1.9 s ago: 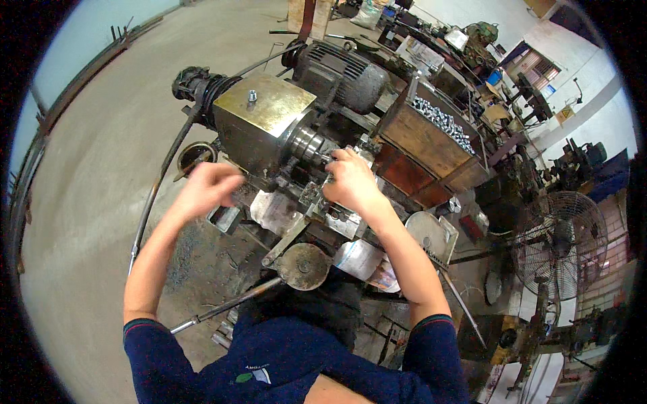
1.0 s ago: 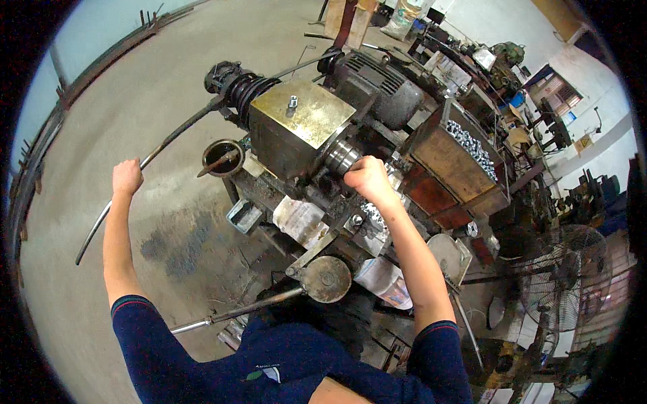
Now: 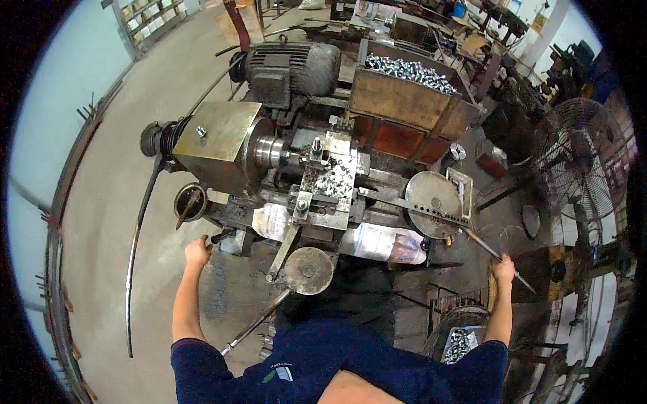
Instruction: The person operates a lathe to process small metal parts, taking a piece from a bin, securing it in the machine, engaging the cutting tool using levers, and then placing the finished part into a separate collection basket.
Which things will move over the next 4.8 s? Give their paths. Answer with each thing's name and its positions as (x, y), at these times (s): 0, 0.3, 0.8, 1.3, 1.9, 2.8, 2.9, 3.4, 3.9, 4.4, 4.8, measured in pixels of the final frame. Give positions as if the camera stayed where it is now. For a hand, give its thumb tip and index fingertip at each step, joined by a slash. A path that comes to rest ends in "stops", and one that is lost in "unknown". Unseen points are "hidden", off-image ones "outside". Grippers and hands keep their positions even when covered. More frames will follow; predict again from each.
long curved clamping lever: (139, 224) (139, 224) (139, 224) (139, 224) (139, 224) (158, 239) (156, 235) (156, 233) (189, 218) (227, 227) (204, 221)
steel feed lever on large disc: (495, 256) (475, 276) (447, 290) (493, 255) (500, 255) stops
left hand: (209, 247)/(206, 238) (197, 264)/(197, 256) (209, 259)/(205, 247) (229, 241)/(222, 235) (231, 251)/(223, 246) (169, 261)/(159, 262) (165, 256)/(163, 256) (164, 250)/(164, 248) (174, 257)/(174, 244) (193, 268)/(196, 254) (178, 269)/(184, 254)
right hand: (492, 264)/(499, 256) (474, 295)/(482, 289) (443, 314)/(450, 312) (496, 263)/(502, 261) (473, 262)/(494, 245) (294, 174)/(295, 166) (301, 169)/(303, 159) (410, 134)/(411, 105) (492, 317)/(494, 312) (460, 344)/(464, 344) (467, 336)/(468, 339)

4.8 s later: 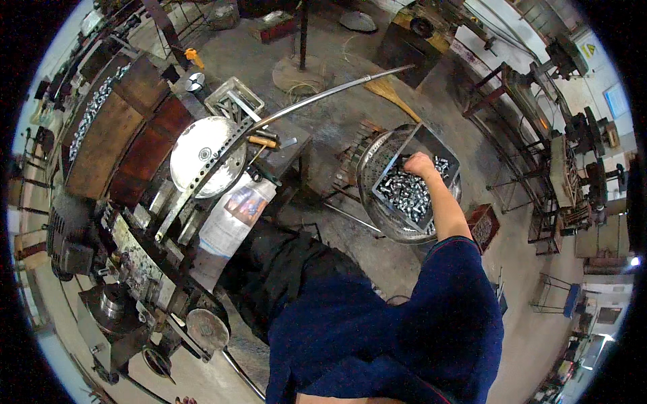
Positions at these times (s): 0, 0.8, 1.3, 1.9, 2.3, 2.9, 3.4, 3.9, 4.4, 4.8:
long curved clamping lever: (148, 391) outside outside outside outside outside outside stops
steel feed lever on large disc: (339, 90) (339, 90) (339, 90) (339, 90) (339, 90) (339, 90) (339, 90) (325, 95) (330, 159) (325, 171)
lathe carriage with tool post: (142, 260) (142, 260) (142, 260) (142, 260) (142, 260) (142, 260) (142, 260) (174, 221) (162, 239) (160, 242)
small shiny metal fitting: hidden (249, 183) (177, 292) (118, 278) (122, 275) (116, 283) stops
left hand: outside/(182, 403) (132, 350)/(130, 338) (165, 305)/(181, 305) (159, 403)/(151, 399) outside outside (203, 351)/(195, 350) (203, 358)/(196, 356) (224, 369)/(221, 368) (211, 364)/(207, 362)
right hand: (407, 163)/(411, 162) (277, 207)/(255, 195) (205, 314)/(178, 311) (133, 287)/(127, 280) (128, 285)/(123, 277) (118, 295)/(117, 287) (136, 236)/(125, 231) (332, 101)/(327, 86) (360, 177)/(362, 165) (353, 191)/(361, 182)

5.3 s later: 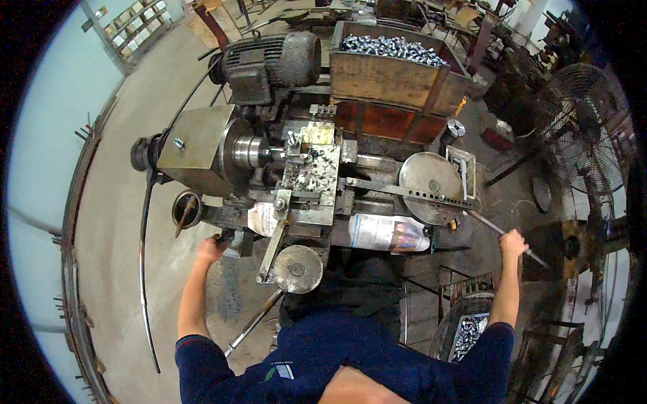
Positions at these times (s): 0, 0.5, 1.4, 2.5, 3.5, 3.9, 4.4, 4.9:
long curved clamping lever: (143, 245) (143, 245) (142, 252) (159, 229) (148, 230) (151, 229) (149, 221) (150, 223)
steel feed lever on large disc: (503, 233) (508, 230) (506, 246) stops
left hand: (225, 243)/(217, 240) (231, 247)/(222, 244) (152, 260)/(144, 264) (162, 247)/(164, 249) (153, 243)/(152, 243) (155, 242)/(155, 244) (154, 247)/(155, 249) (157, 247)/(157, 248)
right hand: (506, 239)/(511, 237) (505, 232)/(514, 225) (280, 172)/(277, 160) (464, 227)/(468, 208) (490, 332)/(494, 334) (492, 330)/(495, 334) (486, 335)/(491, 336) (506, 327)/(502, 322)

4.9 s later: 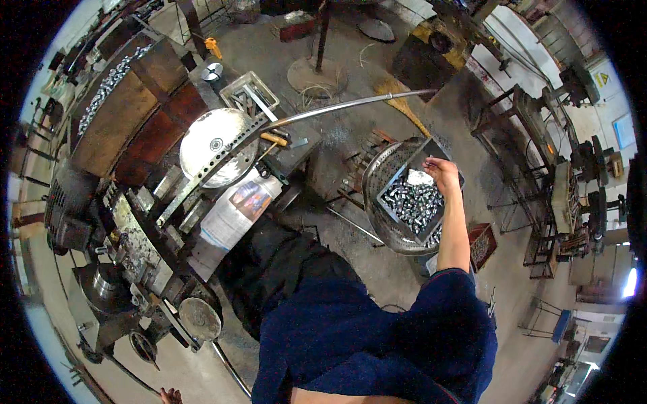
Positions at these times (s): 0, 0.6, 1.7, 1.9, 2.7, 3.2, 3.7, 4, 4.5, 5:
long curved clamping lever: (139, 381) (153, 385) (165, 402) (160, 403) (153, 397) stops
steel feed lever on large disc: (359, 101) (359, 101) (359, 101) (359, 101) (343, 104) (341, 167) (340, 169) (346, 104) (338, 87) (338, 100)
lathe carriage with tool post: (139, 242) (139, 242) (139, 242) (139, 242) (176, 207) (161, 232) (156, 232) (166, 229) (168, 227) (136, 241)
small shiny metal fitting: (426, 165) (298, 140) (115, 253) (114, 257) (118, 262) stops
left hand: (161, 389)/(164, 388) (163, 386)/(166, 384) outside outside (188, 344)/(182, 340) (215, 363)/(213, 360) (191, 348)/(187, 347) (188, 334)/(182, 337) (192, 330)/(187, 334) (170, 359)/(165, 355)
right hand: (438, 159)/(430, 159) (310, 148)/(295, 150) (117, 277)/(115, 270) (115, 280)/(112, 273) (344, 109)/(340, 95) (366, 188)/(370, 172) (361, 181)/(370, 173) (357, 105)/(364, 97) (340, 96)/(344, 74) (180, 212)/(151, 194)

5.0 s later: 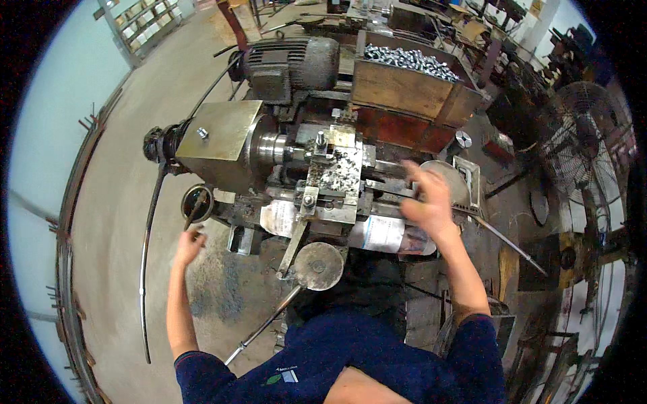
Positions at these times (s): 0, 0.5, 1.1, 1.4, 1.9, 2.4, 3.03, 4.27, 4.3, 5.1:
long curved clamping lever: (148, 234) (155, 242) (163, 239) (166, 236) (170, 233) (167, 226) (177, 213) (152, 206) (150, 208) (157, 203)
small shiny metal fitting: (292, 150) (282, 149) (283, 150) (284, 150) (399, 90) hidden hidden hidden hidden hidden
left hand: (202, 240)/(200, 232) (163, 266)/(154, 270) (175, 257)/(173, 253) (178, 256)/(176, 252) (179, 255)/(178, 253) (177, 251)/(178, 248) (183, 247)/(188, 237) (151, 231)/(164, 229) (150, 232)/(163, 230) (156, 237)/(166, 235)
right hand: (405, 202)/(405, 171) (294, 175)/(293, 164) (290, 175)/(290, 166) (290, 174)/(292, 166) (402, 114)/(402, 105) (449, 184)/(450, 165) (489, 333)/(489, 334) (479, 322)/(481, 324) (478, 321)/(480, 323) (476, 317)/(479, 318)

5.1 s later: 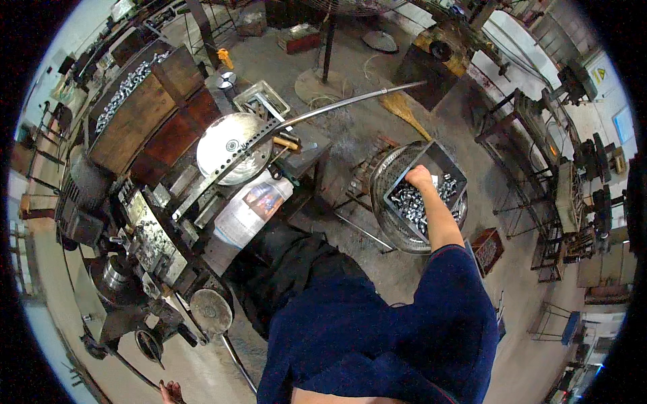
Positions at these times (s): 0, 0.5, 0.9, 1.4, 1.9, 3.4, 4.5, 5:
long curved clamping lever: (139, 375) (145, 380) (167, 389) (173, 387) (172, 387) (162, 400) stops
steel feed lever on large disc: (349, 101) (349, 101) (349, 101) (349, 101) (349, 101) (350, 132) (348, 119) (342, 97)
lathe carriage with tool post: (154, 234) (154, 234) (154, 234) (154, 234) (154, 234) (179, 224) (178, 232) (182, 225)
small shiny metal fitting: hidden (383, 138) (173, 198) (140, 233) (137, 231) (136, 255) stops
left hand: (162, 394)/(166, 385) (164, 388)/(166, 385) (187, 398)/(181, 400) outside outside (222, 369)/(217, 367) (190, 348)/(181, 347) (197, 333)/(195, 338)
right hand: (405, 175)/(409, 173) (392, 149)/(381, 146) (182, 233)/(163, 231) (138, 263)/(136, 255) (130, 270)/(131, 261) (369, 141)/(368, 127) (362, 120)/(368, 114) (346, 95)/(351, 88)

